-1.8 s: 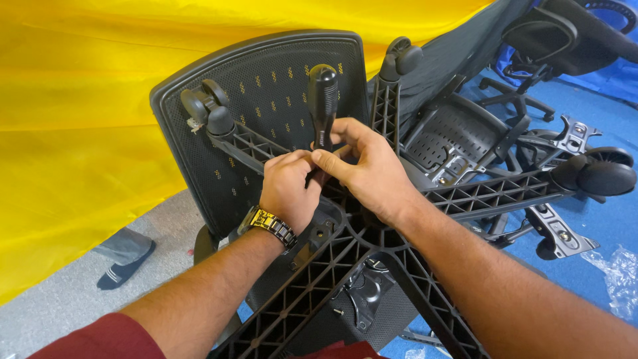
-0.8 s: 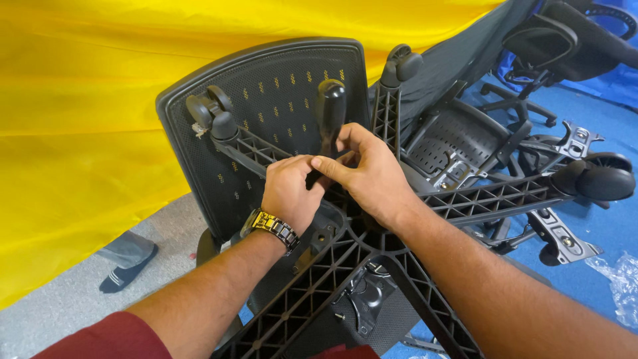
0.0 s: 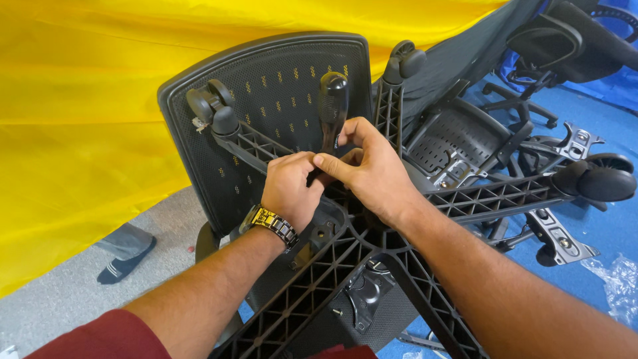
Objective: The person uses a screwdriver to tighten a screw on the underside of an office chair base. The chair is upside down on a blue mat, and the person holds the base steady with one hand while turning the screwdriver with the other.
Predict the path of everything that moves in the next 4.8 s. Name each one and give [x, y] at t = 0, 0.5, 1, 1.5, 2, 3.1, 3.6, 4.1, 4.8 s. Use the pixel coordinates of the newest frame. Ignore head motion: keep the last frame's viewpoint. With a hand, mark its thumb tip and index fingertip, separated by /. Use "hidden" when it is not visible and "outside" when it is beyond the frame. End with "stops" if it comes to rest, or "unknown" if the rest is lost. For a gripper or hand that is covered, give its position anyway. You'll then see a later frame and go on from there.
right hand: [316, 159]/[335, 145] [320, 158]/[335, 152] [317, 161]/[335, 153] [318, 162]/[337, 150] [317, 162]/[323, 150] [318, 157]/[336, 150] [319, 157]/[335, 151] [323, 157]/[319, 143] [323, 156]/[324, 149]

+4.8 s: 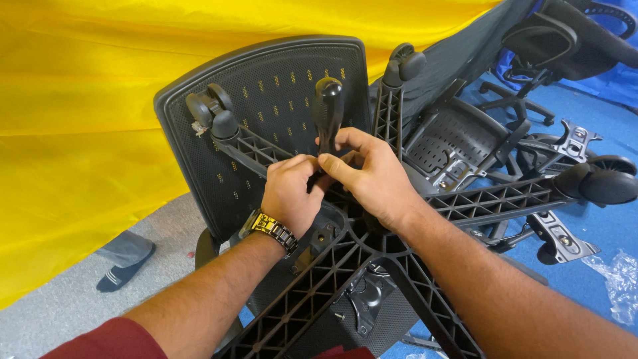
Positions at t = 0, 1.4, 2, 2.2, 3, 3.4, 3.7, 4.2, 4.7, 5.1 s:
right hand: [321, 160]/[322, 153] [323, 160]/[322, 145] [318, 161]/[316, 148] [315, 162]/[334, 156] [315, 163]/[330, 151] [318, 162]/[320, 148] [311, 168]/[319, 147] [318, 166]/[319, 154] [317, 167]/[310, 148] [317, 162]/[334, 151]

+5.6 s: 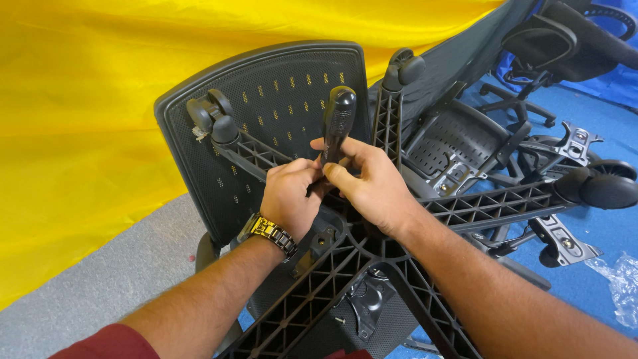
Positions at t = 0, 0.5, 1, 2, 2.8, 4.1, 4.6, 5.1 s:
right hand: [326, 168]/[314, 148] [321, 170]/[316, 152] [318, 170]/[320, 157] [318, 167]/[337, 159] [313, 172]/[338, 159] [316, 165]/[338, 154] [317, 167]/[334, 157] [320, 167]/[315, 148]

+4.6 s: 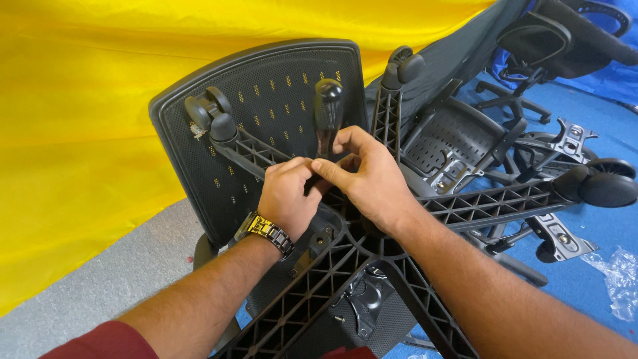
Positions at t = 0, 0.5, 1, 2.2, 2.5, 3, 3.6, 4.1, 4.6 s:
right hand: [314, 166]/[331, 156] [318, 166]/[312, 147] [312, 166]/[309, 145] [308, 170]/[330, 157] [313, 168]/[311, 152] [315, 169]/[338, 156] [314, 167]/[325, 157] [318, 163]/[312, 140] [318, 166]/[313, 151]

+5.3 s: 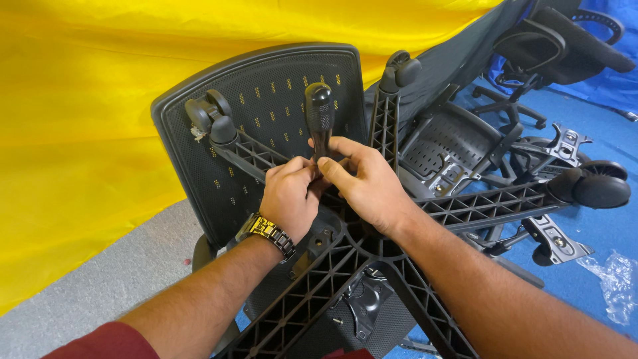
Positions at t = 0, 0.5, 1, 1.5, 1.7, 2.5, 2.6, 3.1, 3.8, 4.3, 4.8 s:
black-handled screwdriver: [320, 130] [318, 131] [324, 134] [327, 136] [321, 132] [335, 136] [336, 138] [334, 142] [325, 135] [326, 129] [323, 130]
right hand: [320, 165]/[313, 147] [315, 166]/[315, 153] [310, 168]/[331, 159] [311, 168]/[333, 161] [314, 165]/[312, 149] [313, 169]/[319, 160] [309, 170]/[319, 157] [327, 173]/[314, 158] [320, 167]/[313, 148] [318, 166]/[315, 148] [312, 168]/[324, 157]

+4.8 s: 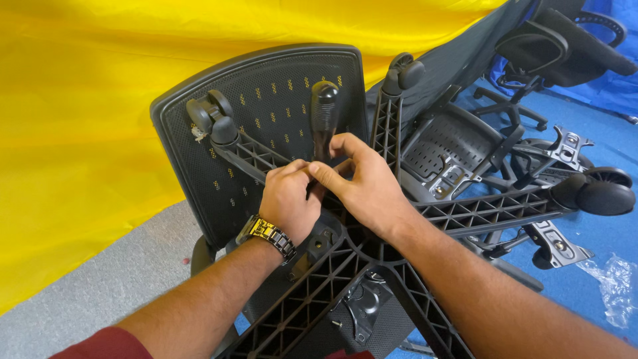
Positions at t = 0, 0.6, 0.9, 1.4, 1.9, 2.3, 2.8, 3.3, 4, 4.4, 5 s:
black-handled screwdriver: [323, 130] [318, 137] [319, 135] [318, 134] [336, 127] [338, 126] [326, 129] [325, 125] [333, 128] [333, 127] [324, 124]
right hand: [312, 168]/[324, 158] [310, 174]/[317, 156] [317, 170]/[309, 159] [313, 170]/[309, 158] [317, 160]/[310, 140] [315, 162]/[322, 149] [311, 164]/[329, 158] [315, 159]/[330, 154] [320, 161]/[325, 147] [314, 162]/[334, 154] [322, 160]/[318, 147]

